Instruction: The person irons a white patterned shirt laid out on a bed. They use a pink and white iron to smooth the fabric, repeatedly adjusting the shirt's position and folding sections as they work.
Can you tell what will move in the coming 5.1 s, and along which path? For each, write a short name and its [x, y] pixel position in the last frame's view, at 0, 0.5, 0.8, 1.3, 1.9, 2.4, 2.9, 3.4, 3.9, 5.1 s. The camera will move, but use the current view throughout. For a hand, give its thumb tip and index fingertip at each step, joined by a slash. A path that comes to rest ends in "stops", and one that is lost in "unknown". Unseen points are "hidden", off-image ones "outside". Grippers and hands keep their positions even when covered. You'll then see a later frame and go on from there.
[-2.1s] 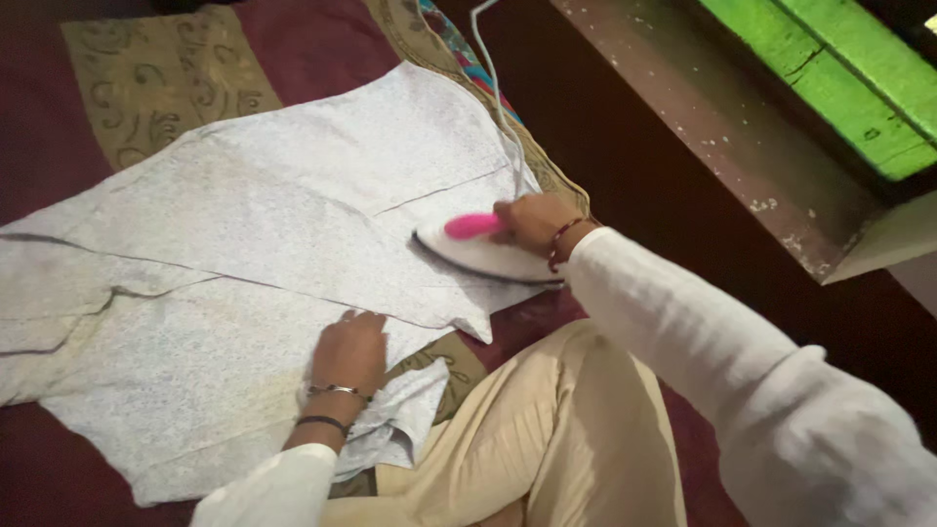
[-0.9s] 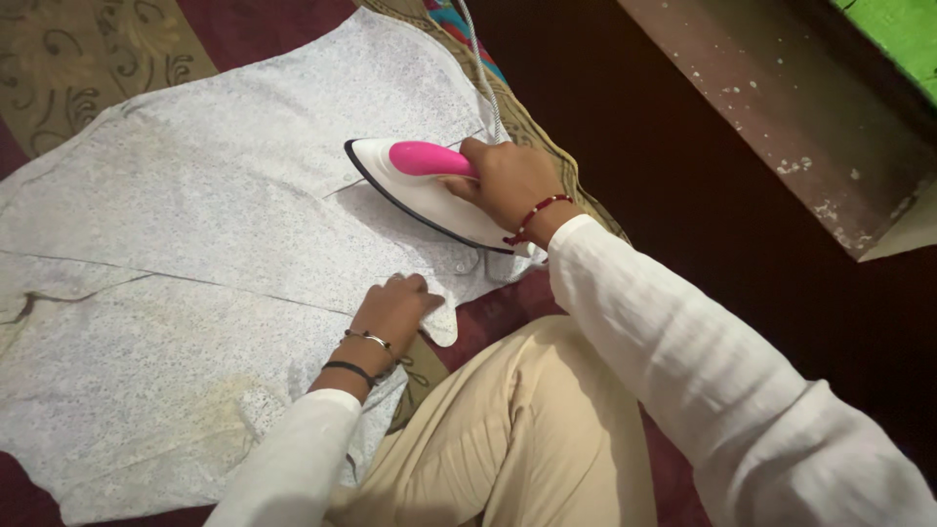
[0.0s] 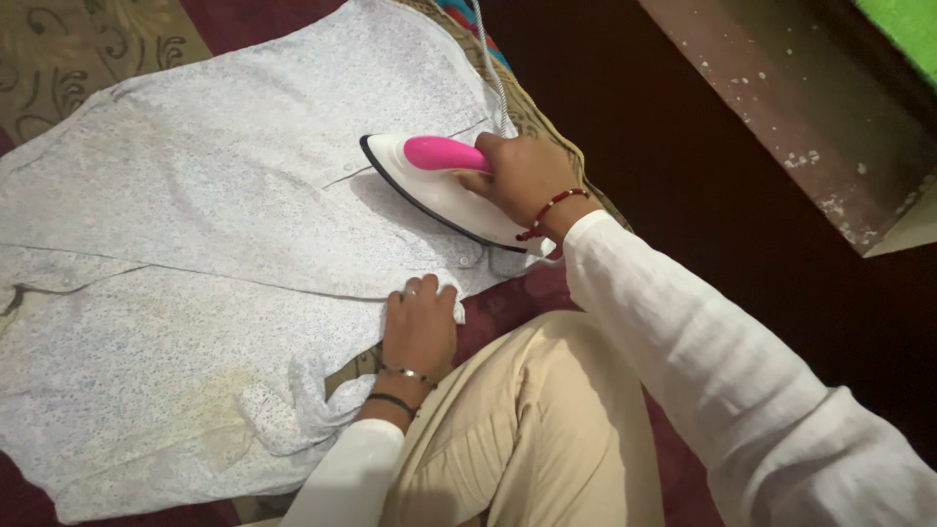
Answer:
pink and white iron: [447, 187] [420, 211] [390, 244] [370, 269] [403, 281] [309, 272] [290, 270] [298, 276] [355, 296] [307, 204]
left hand: [450, 315]/[450, 301] [343, 290]/[354, 317] [343, 298]/[343, 307] [343, 302]/[347, 308] [289, 302]/[298, 305] [203, 289]/[218, 296] [193, 290]/[202, 294] [196, 287]/[200, 291] [176, 284]/[183, 289] [281, 279]/[226, 241]
right hand: [461, 178]/[485, 165] [427, 199]/[455, 187] [389, 231]/[415, 219] [359, 251]/[384, 235] [396, 271]/[418, 252] [299, 259]/[330, 239] [276, 257]/[309, 242] [292, 265]/[316, 245] [347, 285]/[370, 262] [296, 177]/[321, 175]

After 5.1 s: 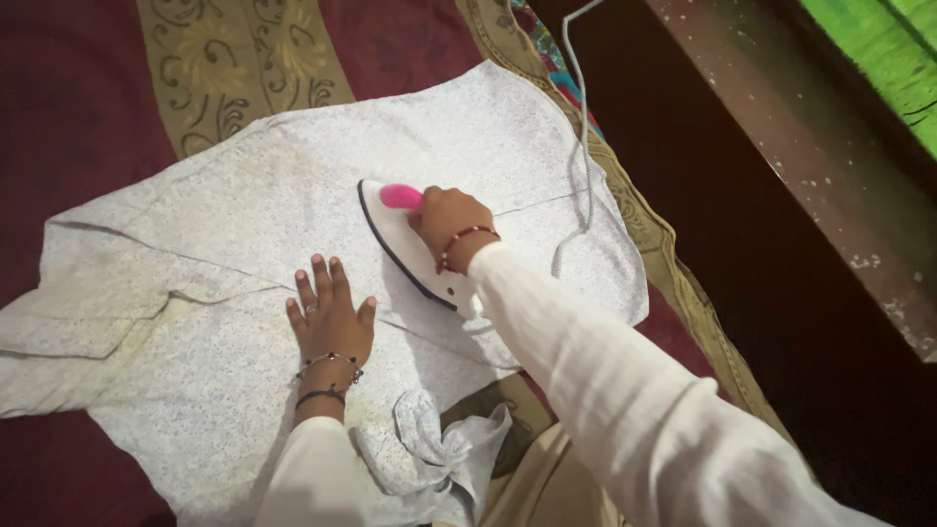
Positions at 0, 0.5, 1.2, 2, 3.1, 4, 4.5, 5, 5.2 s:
pink and white iron: [416, 240] [438, 282] [462, 322] [435, 142] outside stops
left hand: [372, 301]/[332, 260] [352, 308]/[324, 268] [435, 303]/[425, 313] [480, 135]/[473, 163] [401, 22]/[389, 18] [390, 74]/[380, 58] [451, 139]/[446, 121] [492, 100]/[491, 42] [479, 110]/[497, 93]
right hand: [413, 215]/[431, 216] [434, 262]/[455, 263] [455, 303]/[474, 308] [472, 174]/[483, 166] [395, 29]/[399, 22] [420, 88]/[439, 44] [520, 144]/[507, 136] [552, 66]/[545, 18] [540, 90]/[533, 71]

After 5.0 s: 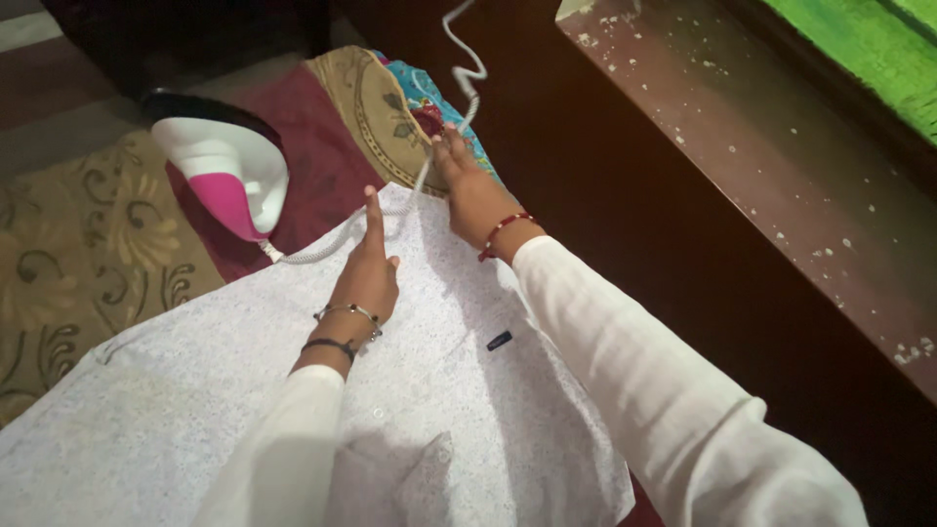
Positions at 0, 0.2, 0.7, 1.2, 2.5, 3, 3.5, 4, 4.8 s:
white patterned shirt: [337, 395] [337, 395] [337, 392] [308, 432] outside outside outside outside outside
left hand: [391, 262]/[372, 192] [379, 274]/[400, 242] [362, 269]/[378, 218] [331, 317]/[348, 288] outside outside outside outside [96, 263]/[272, 226]
right hand: [462, 199]/[437, 145] [456, 227]/[441, 206] [442, 265]/[441, 244] [459, 294]/[454, 249] outside outside outside outside unknown

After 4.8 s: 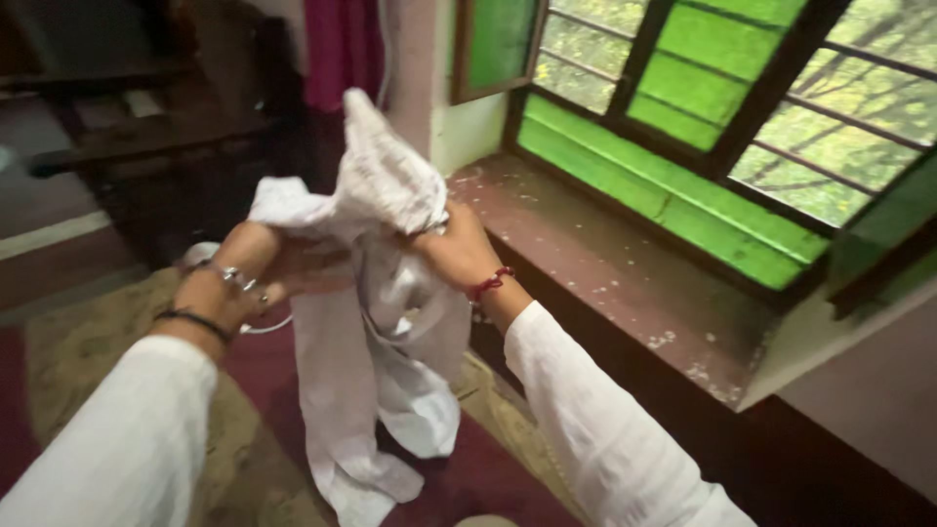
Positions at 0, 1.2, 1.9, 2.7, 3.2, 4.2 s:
white patterned shirt: [373, 293] [383, 279] [341, 349] [260, 441] [266, 454] [244, 476]
left hand: [301, 205]/[317, 213] [311, 199]/[331, 185] [216, 286]/[238, 270] outside outside outside
right hand: [400, 236]/[404, 204] [486, 278]/[487, 265] [320, 412]/[320, 398] outside outside [262, 419]/[257, 411]

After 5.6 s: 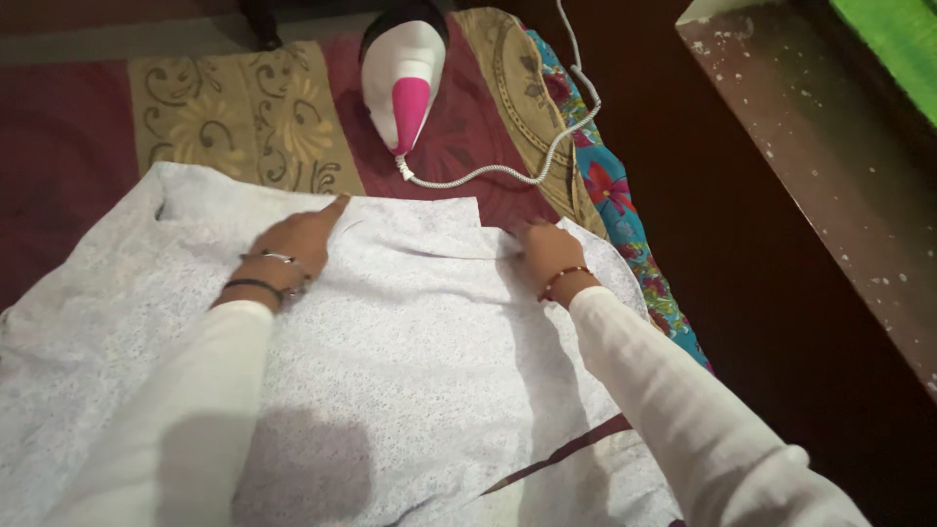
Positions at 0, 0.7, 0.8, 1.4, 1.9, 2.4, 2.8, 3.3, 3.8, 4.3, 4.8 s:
white patterned shirt: [366, 359] [378, 348] [381, 346] [375, 354] [334, 376] [341, 393] [345, 391] [375, 414] [412, 379] [432, 341] [422, 367]
left hand: [309, 240]/[340, 199] [216, 157]/[210, 161] [239, 157]/[218, 139] [404, 408]/[409, 302] [399, 458]/[420, 407] [478, 524]/[472, 499] [465, 493]/[471, 479] [500, 501]/[479, 498] [550, 364]/[551, 347] [413, 252]/[418, 214] [391, 257]/[405, 251]
right hand: [512, 256]/[513, 233] [551, 205]/[549, 197] [549, 214]/[546, 200] [580, 210]/[593, 172] [505, 405]/[491, 371] [602, 398]/[600, 384] [626, 389]/[650, 352] [649, 407]/[645, 384] [644, 325]/[644, 300] [558, 230]/[594, 181] [530, 268]/[547, 249]

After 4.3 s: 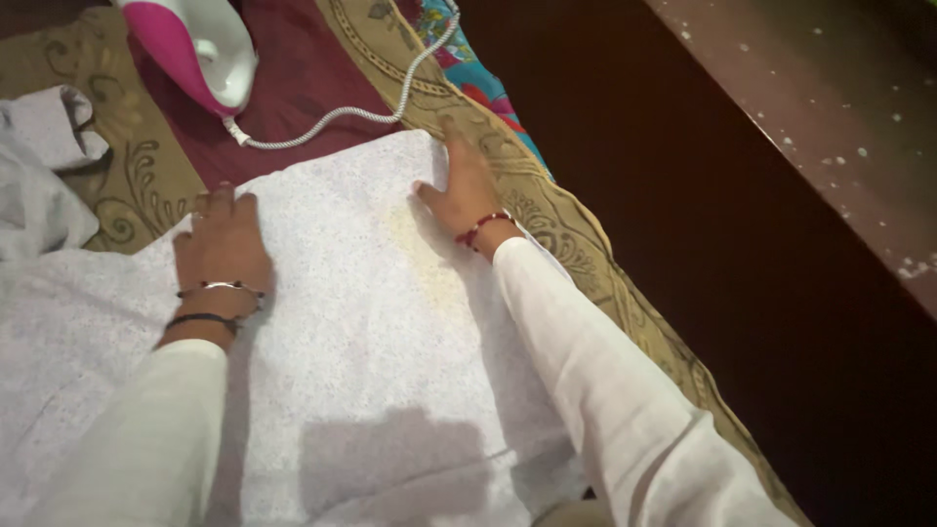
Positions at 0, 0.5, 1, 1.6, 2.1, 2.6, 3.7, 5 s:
white patterned shirt: [300, 344] [284, 379] [286, 354] [287, 344] [296, 341] [299, 332] [252, 365] [252, 365]
left hand: [250, 245]/[246, 198] [204, 261]/[220, 250] [180, 237]/[186, 229] [262, 264]/[268, 219] [276, 276]/[274, 199] [189, 228]/[172, 224] [229, 441]/[221, 375] outside
right hand: [419, 186]/[447, 116] [375, 243]/[400, 214] [435, 132]/[426, 119] [398, 171]/[379, 128] [410, 140]/[397, 106] [403, 141]/[417, 117] [322, 447]/[267, 415] outside

